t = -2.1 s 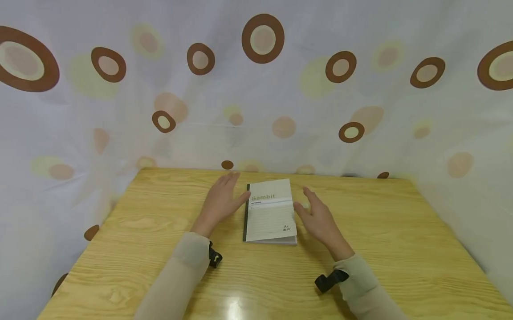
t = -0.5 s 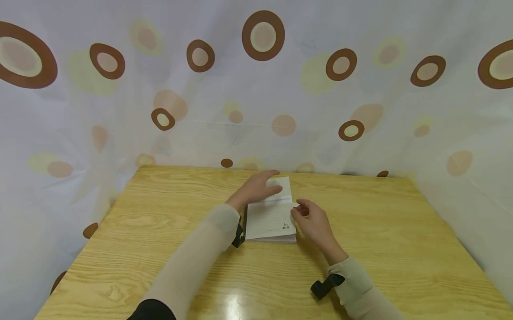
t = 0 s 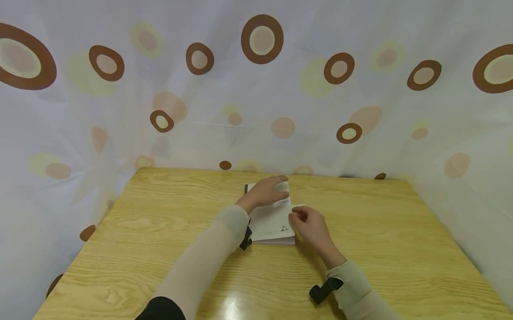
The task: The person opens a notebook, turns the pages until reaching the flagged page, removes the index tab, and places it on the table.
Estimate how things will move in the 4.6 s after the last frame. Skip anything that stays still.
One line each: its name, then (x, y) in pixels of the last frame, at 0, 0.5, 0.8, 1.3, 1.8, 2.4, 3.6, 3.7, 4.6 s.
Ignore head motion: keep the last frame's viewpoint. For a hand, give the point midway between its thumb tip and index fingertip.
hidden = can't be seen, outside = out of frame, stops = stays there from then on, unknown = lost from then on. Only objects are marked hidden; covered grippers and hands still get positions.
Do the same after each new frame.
white notebook with black spine: (269, 213) (269, 214) (270, 214) (269, 214) (268, 214) (264, 216) (262, 213) (261, 213) (252, 211)
right hand: (298, 210) (297, 216) (297, 216) (295, 211) (290, 207) (279, 202) (261, 207) (260, 208) (270, 208)

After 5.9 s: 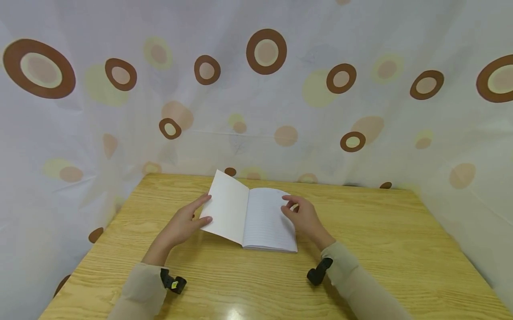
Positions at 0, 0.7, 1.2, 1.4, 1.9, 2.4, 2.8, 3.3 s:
left hand: (222, 205) (218, 210) (216, 216) (216, 217) stops

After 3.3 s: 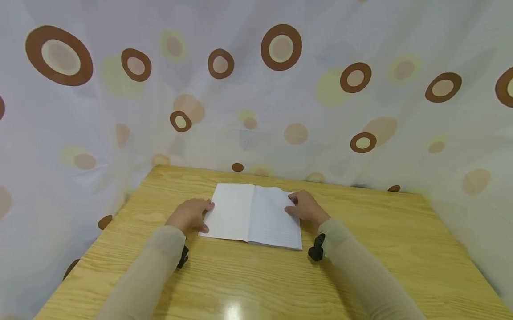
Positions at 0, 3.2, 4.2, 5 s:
right hand: (295, 203) (298, 196) (290, 194) (279, 194)

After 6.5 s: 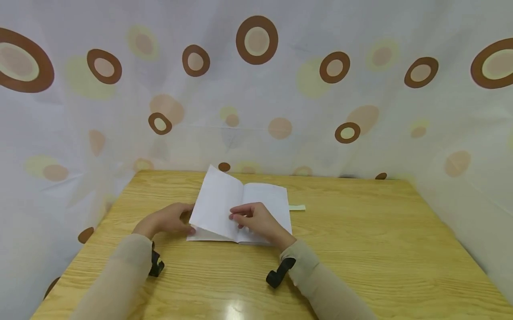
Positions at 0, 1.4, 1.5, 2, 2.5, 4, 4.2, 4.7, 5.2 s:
right hand: (241, 212) (238, 219) (238, 219) (239, 216) (254, 204) (285, 195) (287, 195) (289, 195) (291, 198)

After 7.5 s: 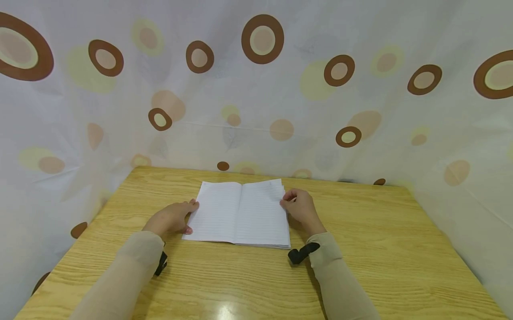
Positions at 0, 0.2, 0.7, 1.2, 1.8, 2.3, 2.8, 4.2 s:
right hand: (291, 200) (291, 199) (290, 195) (290, 192) (286, 189) (282, 188) (273, 186) (251, 199)

